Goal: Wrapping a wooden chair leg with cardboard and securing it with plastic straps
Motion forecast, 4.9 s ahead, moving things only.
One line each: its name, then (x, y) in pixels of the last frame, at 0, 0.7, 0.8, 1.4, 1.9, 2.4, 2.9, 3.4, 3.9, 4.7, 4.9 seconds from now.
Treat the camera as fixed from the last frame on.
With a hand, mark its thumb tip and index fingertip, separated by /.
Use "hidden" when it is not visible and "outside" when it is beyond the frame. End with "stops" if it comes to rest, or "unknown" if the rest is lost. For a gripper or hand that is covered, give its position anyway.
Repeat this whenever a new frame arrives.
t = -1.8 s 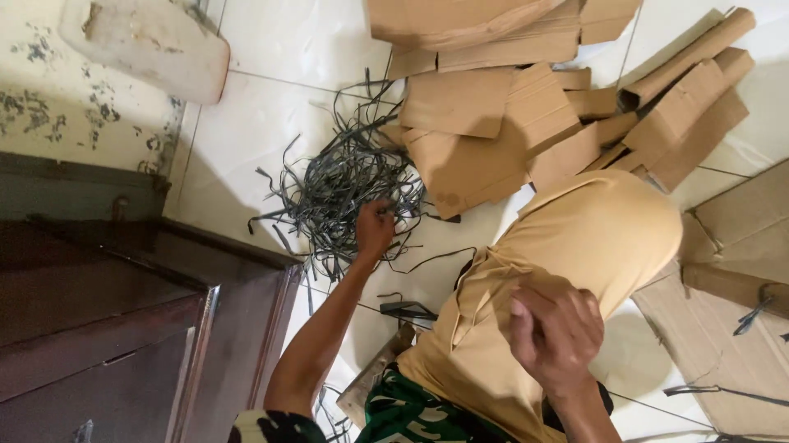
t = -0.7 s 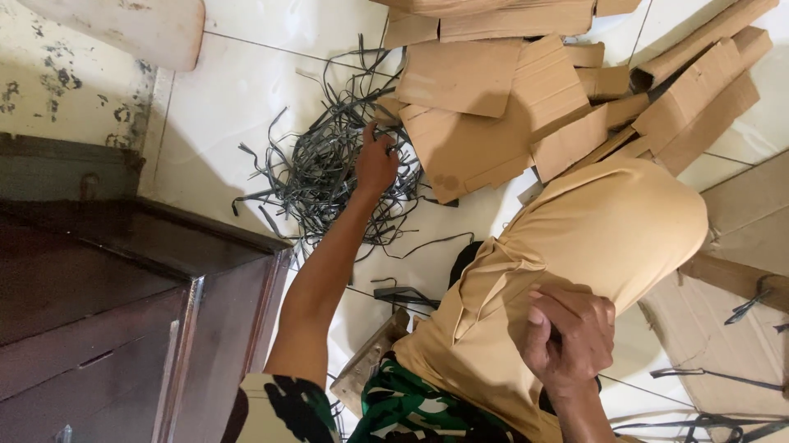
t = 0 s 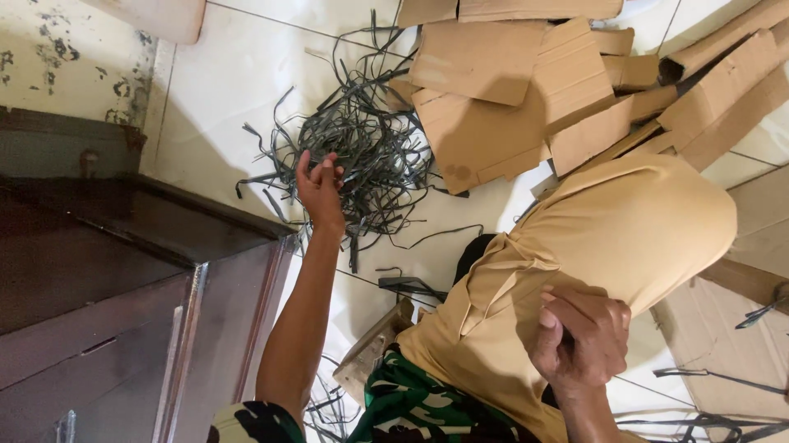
short black plastic strap: (333, 154) (460, 137) (501, 181) (687, 312) (708, 318) (688, 310) (693, 286) (678, 280) (693, 272) (704, 266) (702, 266)
left hand: (329, 162)/(310, 151) (440, 169)/(447, 134) (479, 201)/(488, 162) outside (712, 258)/(733, 254) (687, 270)/(693, 267) (688, 271)/(690, 267) (689, 253)/(688, 256) (674, 259)/(673, 260) (670, 268)/(672, 270) (661, 270)/(663, 270)
right hand: (549, 298)/(547, 302) (543, 294)/(560, 275) (528, 280)/(556, 250) (689, 317)/(687, 313) (724, 316)/(721, 310) (688, 312)/(695, 310) (694, 302)/(695, 298) (678, 304)/(672, 295) (693, 291)/(684, 290) (711, 283)/(713, 280) (723, 282)/(724, 278)

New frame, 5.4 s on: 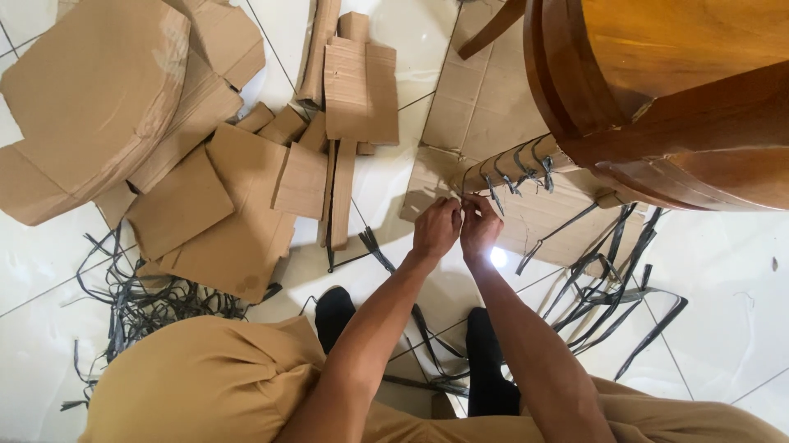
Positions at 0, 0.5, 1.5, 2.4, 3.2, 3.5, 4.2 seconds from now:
left hand: (455, 213)/(456, 213) (466, 196)/(465, 194) (465, 196)/(465, 196) (454, 184)/(454, 185) (466, 198)/(466, 198) (463, 196)/(464, 196) (463, 196)/(461, 192)
right hand: (470, 203)/(464, 197) (471, 198)/(466, 195) (472, 198)/(470, 196) (498, 199)/(498, 203) (488, 224)/(486, 233) (479, 206)/(481, 199) (466, 204)/(464, 209)

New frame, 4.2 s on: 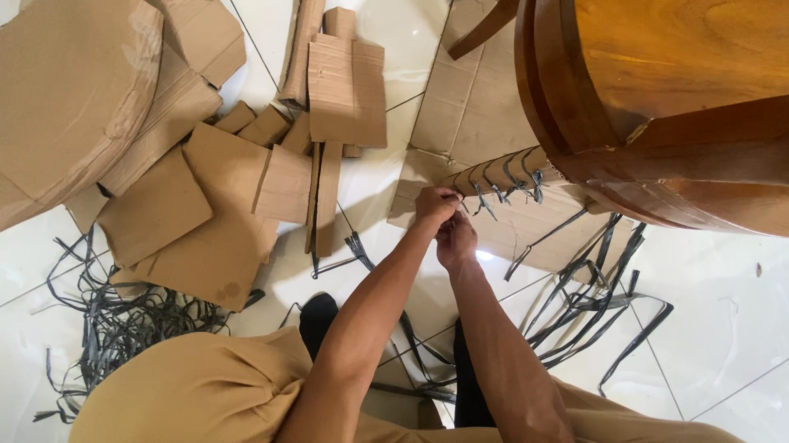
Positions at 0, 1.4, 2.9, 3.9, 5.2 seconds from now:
right hand: (461, 207)/(459, 212) (466, 202)/(462, 203) (474, 203)/(471, 203) (469, 204)/(467, 207) (475, 209)/(476, 211)

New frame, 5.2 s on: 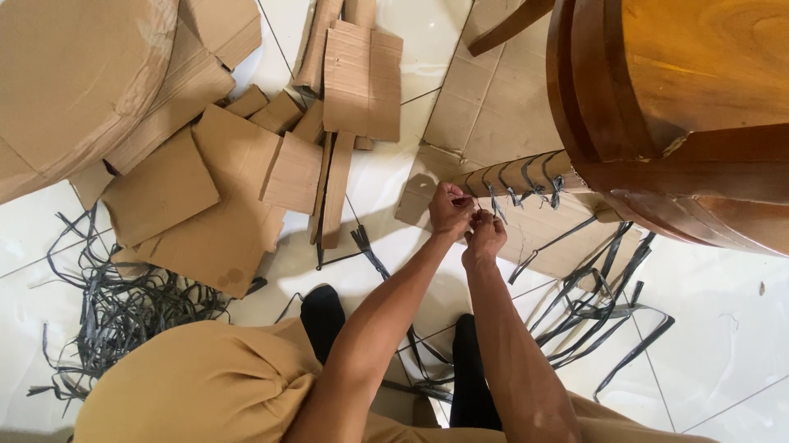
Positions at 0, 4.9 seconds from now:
short black plastic strap: (471, 193) (658, 422)
left hand: (473, 199)/(460, 193) (548, 323)/(591, 275)
right hand: (484, 211)/(484, 213) (709, 317)/(703, 298)

